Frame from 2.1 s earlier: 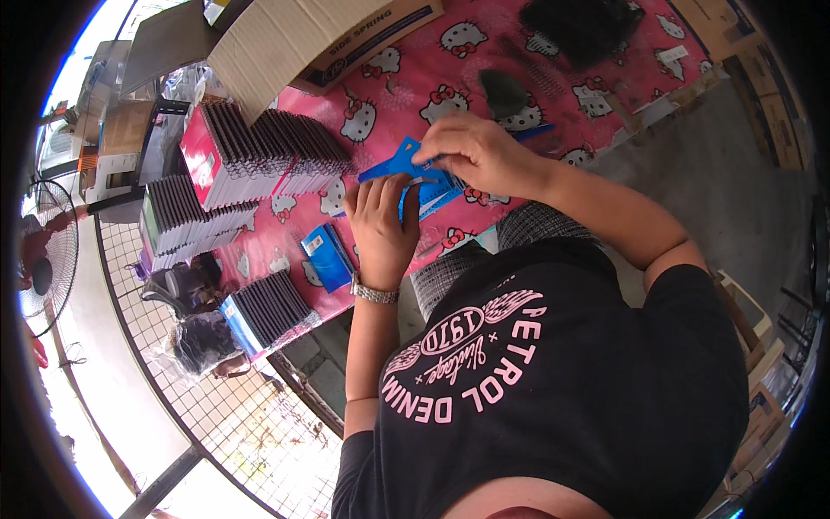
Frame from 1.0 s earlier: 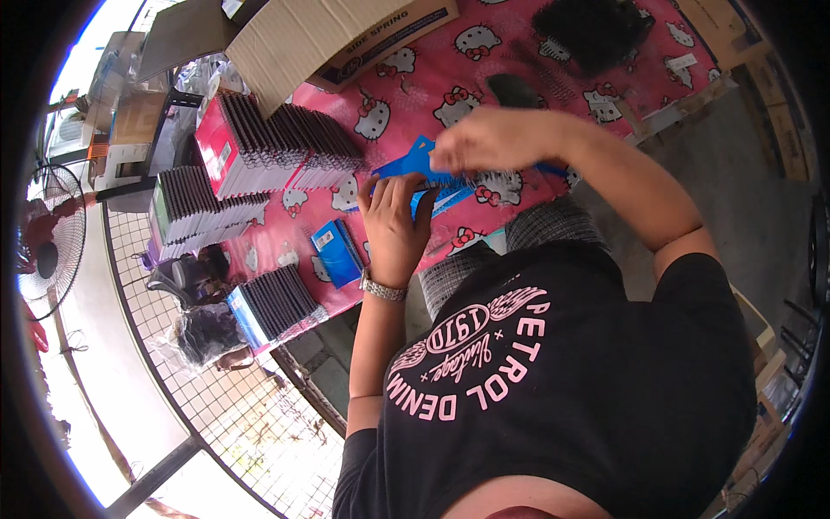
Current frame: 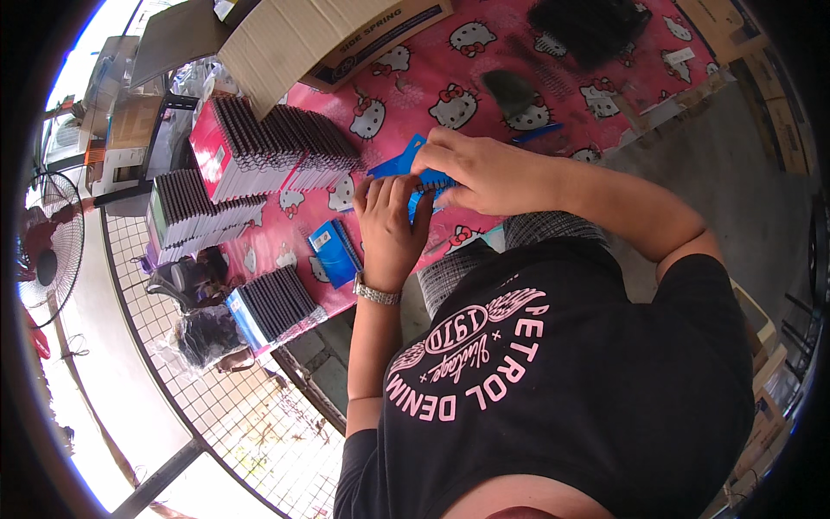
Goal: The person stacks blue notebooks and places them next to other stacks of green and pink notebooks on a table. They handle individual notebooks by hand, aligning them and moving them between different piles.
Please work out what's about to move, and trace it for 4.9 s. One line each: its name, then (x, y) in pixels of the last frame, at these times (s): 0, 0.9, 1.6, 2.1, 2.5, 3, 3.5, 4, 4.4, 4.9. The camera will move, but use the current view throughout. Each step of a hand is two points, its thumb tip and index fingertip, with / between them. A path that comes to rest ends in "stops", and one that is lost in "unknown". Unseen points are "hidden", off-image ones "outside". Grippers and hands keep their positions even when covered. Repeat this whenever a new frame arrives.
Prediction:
dark green rubber pad: (508, 92) (421, 148) (390, 178) (461, 92) stops
blue-handled pliers: (534, 135) (534, 135) (522, 147) (516, 152) (402, 210) (411, 241) (515, 145) stops
blue notebook: (412, 173) (412, 181) (414, 182) (404, 175) (399, 171) (384, 189) (322, 261) stops
black spiral coil: (434, 186) (418, 183) (417, 184) (383, 161) (387, 162) (382, 189) (368, 212) (354, 235) (344, 253) (344, 253)
left hand: (421, 194)/(415, 178) (405, 199)/(387, 184) (389, 201)/(376, 185) (362, 198)/(361, 191) (373, 202)/(366, 193) (359, 234)/(350, 220) (372, 213)/(355, 199) (401, 194)/(406, 175) (409, 182)/(406, 158) (415, 177)/(406, 161)
right hand: (432, 183)/(422, 166) (443, 161)/(419, 161) (420, 167)/(392, 170) (519, 155)/(516, 111) (430, 227)/(411, 185) (424, 245)/(413, 229) (519, 79)/(520, 61) (528, 54)/(529, 49) (531, 48)/(529, 39) (450, 157)/(425, 148)

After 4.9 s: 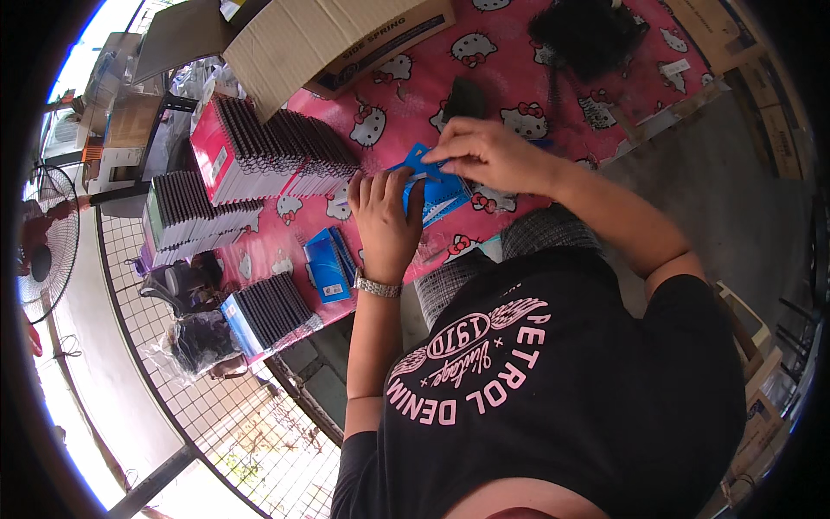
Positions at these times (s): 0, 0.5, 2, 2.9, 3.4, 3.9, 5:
dark green rubber pad: (464, 100) (464, 100) (415, 159) (421, 127) (463, 92) stops
blue-handled pliers: (541, 144) (541, 144) (541, 144) (541, 144) (505, 165) (387, 223) (512, 162)
blue notebook: (415, 178) (416, 179) (406, 186) (408, 175) (408, 178) (399, 173) (330, 258)
black spiral coil: (444, 163) (432, 174) (413, 180) (408, 177) (386, 163) (380, 165) (350, 254)
left hand: (418, 184)/(409, 168) (418, 186)/(411, 167) (395, 193)/(381, 177) (392, 190)/(379, 175) (365, 202)/(359, 192) (369, 204)/(365, 198) (411, 213)/(406, 193)
right hand: (453, 165)/(428, 155) (439, 184)/(425, 166) (433, 172)/(405, 165) (425, 148)/(416, 122) (509, 185)/(507, 147) (415, 239)/(393, 205) (545, 68)/(550, 51)

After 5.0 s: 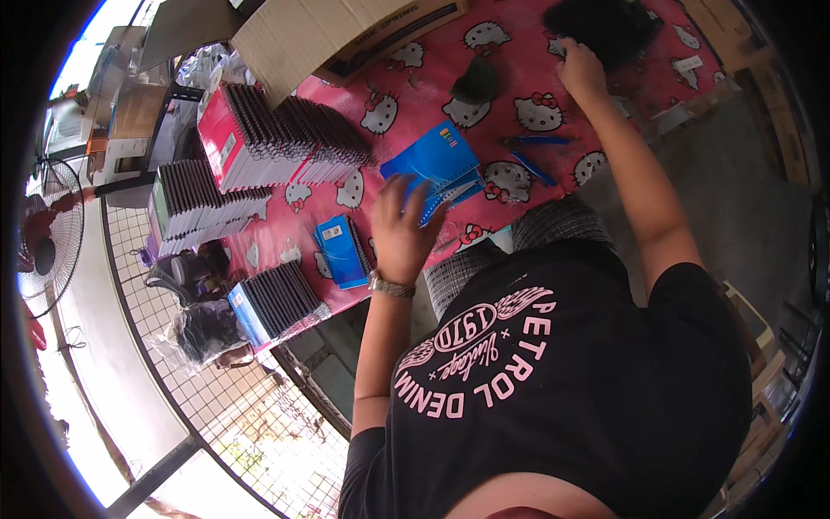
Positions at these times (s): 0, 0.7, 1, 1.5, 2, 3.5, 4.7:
dark green rubber pad: (476, 82) (476, 82) (476, 82) (476, 82) (455, 95) (417, 132) (491, 85)
blue-handled pliers: (529, 152) (529, 152) (529, 152) (529, 152) (529, 152) (529, 152) (444, 198)
black spiral coil: hidden (457, 144) (455, 151) (443, 158) (434, 164) (425, 154) (398, 148)
left hand: (422, 203)/(417, 183) (421, 168)/(409, 157) (423, 165)/(408, 157) (442, 162)/(438, 142) (428, 173)/(415, 159) (411, 162)/(397, 149) (384, 174)/(379, 175)
right hand: (557, 60)/(562, 42) (458, 145)/(442, 135) (454, 151)/(443, 148) (459, 157)/(444, 129) (459, 121)/(444, 100) (433, 147)/(403, 143) (462, 217)/(444, 173)

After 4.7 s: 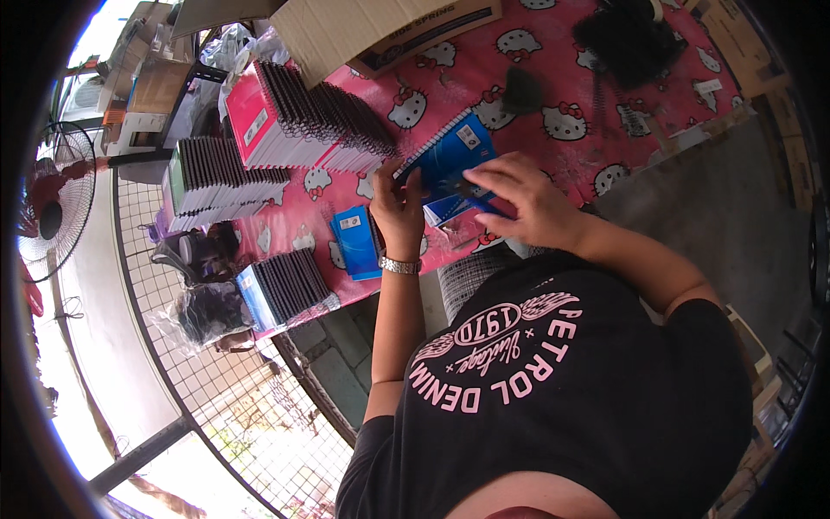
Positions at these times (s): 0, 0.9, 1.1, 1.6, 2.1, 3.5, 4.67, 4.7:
dark green rubber pad: (521, 91) (521, 91) (521, 91) (521, 91) (521, 91) (521, 91) (491, 112) (478, 116)
blue-handled pliers: (472, 195) (540, 158) (551, 159) stops
blue notebook: (447, 156) (351, 256) (361, 248) (355, 244) stops
black spiral coil: (432, 141) (352, 254) (373, 243) (375, 237) stops
black spiral coil: hidden hidden hidden hidden hidden (472, 152) (454, 169) (455, 168)
left hand: (410, 167)/(405, 168) (330, 241)/(333, 232) (354, 221)/(342, 198) (468, 200)/(473, 184) (447, 165)/(446, 149) (452, 161)/(444, 149) (449, 176)/(429, 159) (452, 177)/(431, 160)
right hand: (486, 217)/(473, 170) (534, 174)/(529, 139) (550, 123)/(556, 95) (598, 74)/(599, 60) (590, 68)/(581, 53) (473, 145)/(462, 143) (504, 132)/(487, 115) (501, 134)/(481, 120)

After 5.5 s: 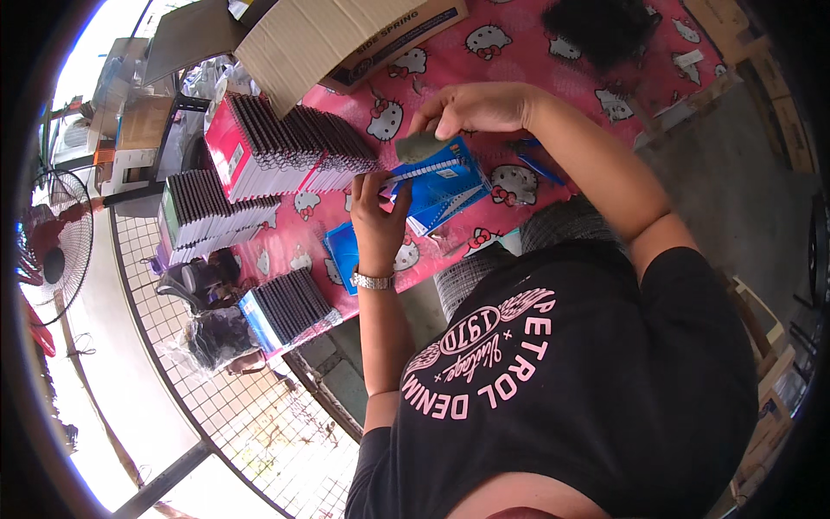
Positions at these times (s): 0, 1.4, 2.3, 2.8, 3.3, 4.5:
dark green rubber pad: (420, 145) (471, 88) stops
blue-handled pliers: (534, 160) (529, 155) (417, 215) (461, 216) (534, 160) (534, 160)
blue notebook: (431, 174) (426, 171) (422, 163) (377, 200) (344, 248) (344, 259)
black spiral coil: (425, 170) (406, 156) (410, 155) (357, 200) (318, 247) (324, 257)
left hand: (406, 186)/(392, 173) (395, 181)/(382, 175) (395, 186)/(386, 181) (359, 237)/(351, 235) (369, 243)/(355, 238) (441, 200)/(446, 188)
right hand: (441, 148)/(417, 148) (541, 171)/(532, 135) (443, 228)/(415, 192) (468, 230)/(449, 194) (552, 125)/(548, 103) (493, 211)/(480, 185)

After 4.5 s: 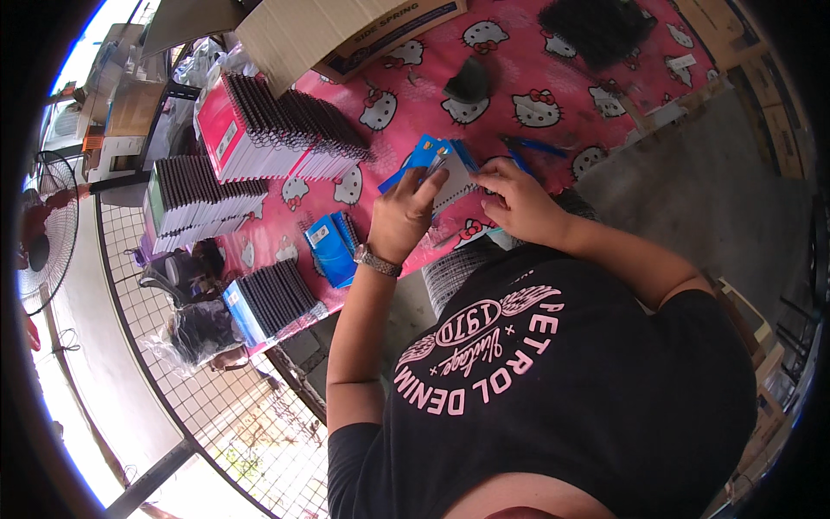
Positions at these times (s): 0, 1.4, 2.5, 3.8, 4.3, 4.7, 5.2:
dark green rubber pad: (468, 80) (468, 80) (460, 138) (423, 138) (475, 81) stops
blue-handled pliers: (527, 151) (527, 151) (527, 151) (527, 151) (468, 175) (407, 203) (465, 191)
blue notebook: (428, 175) (422, 161) (423, 172) (432, 177) (425, 171) (425, 157) (398, 192)
black spiral coil: hidden (449, 150) (440, 171) (429, 169) (400, 150) (406, 153) (395, 192)
left hand: (433, 191)/(439, 178) (427, 164)/(426, 147) (447, 180)/(426, 163) (413, 178)/(397, 164) (378, 184)/(371, 175) (387, 195)/(382, 188) (360, 230)/(355, 215)
right hand: (485, 203)/(473, 177) (457, 155)/(443, 142) (469, 157)/(443, 148) (439, 158)/(412, 150) (512, 164)/(513, 125) (430, 215)/(410, 192) (460, 207)/(450, 189)

